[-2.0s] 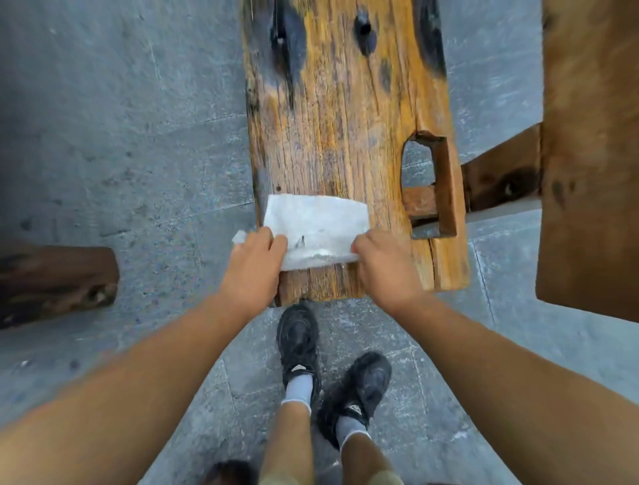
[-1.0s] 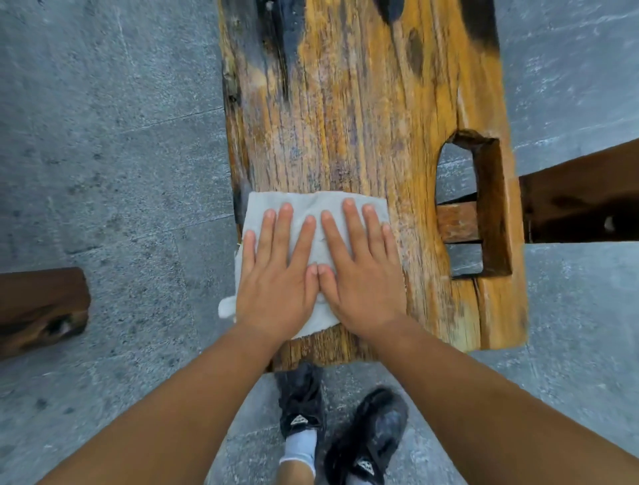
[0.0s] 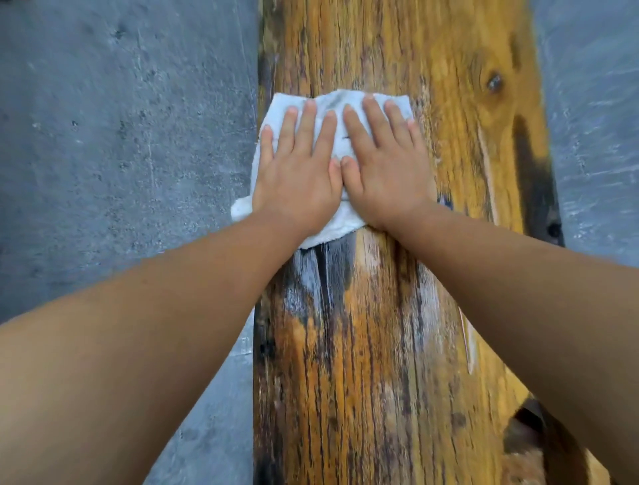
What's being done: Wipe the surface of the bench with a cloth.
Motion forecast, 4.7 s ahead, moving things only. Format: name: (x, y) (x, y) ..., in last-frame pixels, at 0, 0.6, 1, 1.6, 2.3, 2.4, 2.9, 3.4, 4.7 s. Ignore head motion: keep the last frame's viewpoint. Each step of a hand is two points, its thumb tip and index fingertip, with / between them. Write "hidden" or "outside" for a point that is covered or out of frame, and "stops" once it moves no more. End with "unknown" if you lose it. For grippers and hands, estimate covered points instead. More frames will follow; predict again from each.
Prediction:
white cloth: (337, 160) (343, 257) outside outside (454, 198) (454, 153) outside outside (328, 3)
left hand: (333, 159)/(325, 114) (344, 274)/(336, 227) outside/(382, 451) outside/(437, 465) (469, 196)/(474, 156) (473, 149)/(477, 111) outside outside outside
right hand: (348, 155)/(356, 110) (360, 256)/(368, 210) outside/(429, 445) outside/(482, 454) (482, 194)/(507, 155) (486, 146)/(508, 111) outside outside outside

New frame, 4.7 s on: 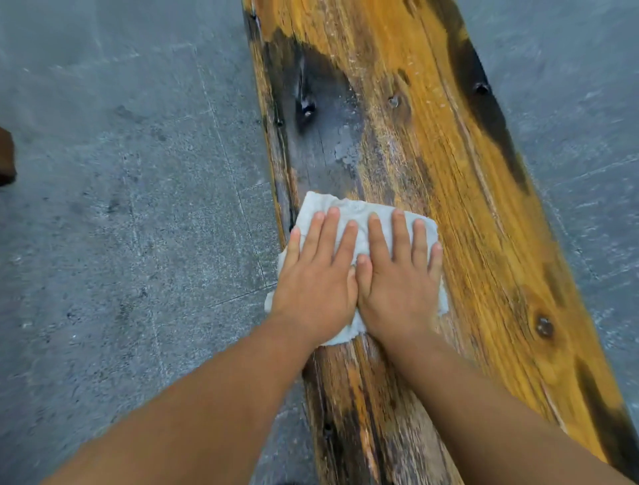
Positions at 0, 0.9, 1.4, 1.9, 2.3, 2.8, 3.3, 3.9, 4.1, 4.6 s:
white cloth: (357, 265) (334, 43) outside (345, 30) (374, 156) (392, 122) outside outside outside outside
left hand: (352, 263)/(346, 221) (332, 31)/(331, 8) outside (344, 24)/(343, 0) (375, 160)/(378, 128) (399, 116)/(408, 93) outside outside outside outside
right hand: (368, 253)/(378, 217) (345, 33)/(358, 13) outside (358, 21)/(372, 12) (391, 156)/(411, 141) (413, 117)/(435, 104) outside outside outside outside

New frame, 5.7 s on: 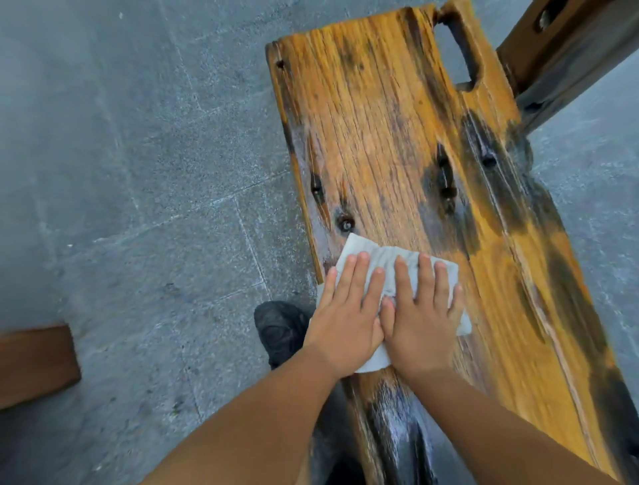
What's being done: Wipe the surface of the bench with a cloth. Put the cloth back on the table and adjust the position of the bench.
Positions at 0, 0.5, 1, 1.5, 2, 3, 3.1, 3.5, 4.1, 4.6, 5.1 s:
white cloth: (387, 300) (346, 146) (315, 68) (305, 67) (10, 69) hidden hidden outside outside outside outside
left hand: (378, 310)/(371, 270) (333, 146)/(331, 121) (303, 29)/(297, 42) (289, 30)/(277, 32) outside unknown
right hand: (392, 298)/(405, 265) (344, 139)/(358, 110) (309, 15)/(323, 39) (298, 11)/(314, 26) (37, 53)/(37, 25) unknown

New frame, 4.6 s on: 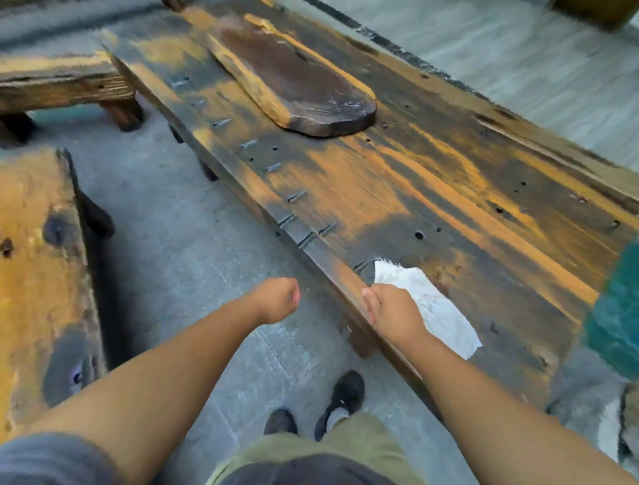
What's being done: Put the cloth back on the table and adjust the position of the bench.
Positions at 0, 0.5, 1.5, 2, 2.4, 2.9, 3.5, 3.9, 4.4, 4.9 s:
long wooden bench with backrest: (40, 295) (40, 295) (40, 295) (40, 295) (40, 295) (40, 295) (40, 295) (40, 295) outside outside
left hand: (293, 297)/(293, 300) outside unknown
right hand: (366, 291)/(371, 315) (227, 470)/(254, 480) unknown

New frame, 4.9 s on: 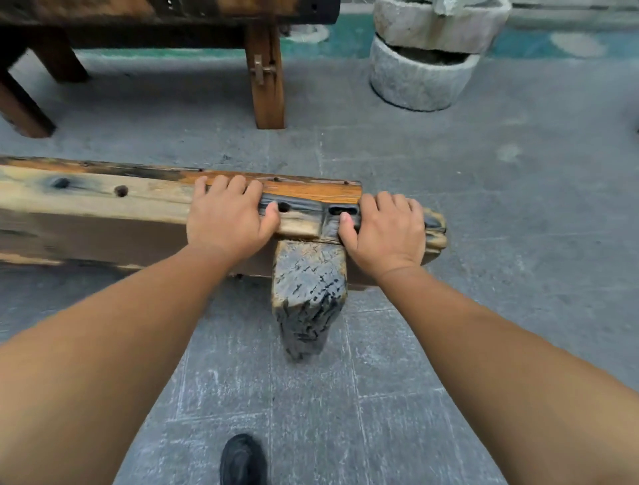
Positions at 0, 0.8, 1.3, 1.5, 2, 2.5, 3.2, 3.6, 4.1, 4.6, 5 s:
long wooden bench with backrest: (120, 205) (122, 166) (138, 146) (143, 139) (151, 158) (119, 166) (98, 213) stops
left hand: (271, 204)/(251, 198) (280, 147)/(260, 150) (291, 118)/(271, 123) (292, 104)/(272, 109) (289, 93)/(273, 98) (296, 96)/(278, 103) (188, 85)/(158, 98) outside outside outside outside
right hand: (349, 213)/(370, 217) (352, 152)/(369, 157) (356, 120)/(369, 125) (355, 105)/(366, 109) (353, 96)/(363, 100) (352, 105)/(365, 110) (250, 71)/(251, 77) outside outside outside outside

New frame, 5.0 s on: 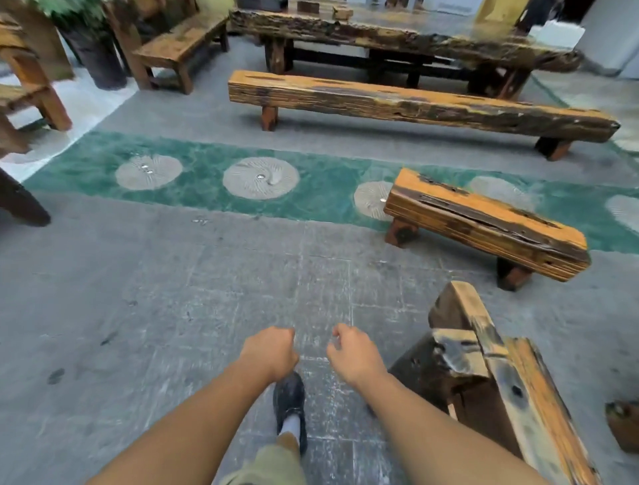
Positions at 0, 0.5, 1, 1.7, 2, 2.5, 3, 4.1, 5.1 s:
short low wooden bench: (486, 224) (486, 224) (486, 224) (486, 224) (486, 224) (486, 224) (486, 224) (469, 232) (478, 254)
left hand: (294, 349)/(288, 340) (328, 189)/(318, 190) (355, 105)/(345, 107) (428, 74)/(429, 75) (463, 81)/(467, 82) (485, 124)/(491, 134) (433, 166)/(437, 176) (418, 181)/(422, 188) (411, 199)/(419, 208)
right hand: (330, 343)/(334, 336) (350, 195)/(356, 198) (375, 119)/(382, 126) (437, 74)/(444, 83) (477, 86)/(482, 97) (469, 131)/(462, 142) (424, 163)/(413, 169) (413, 178)/(408, 181) (398, 199)/(397, 207)

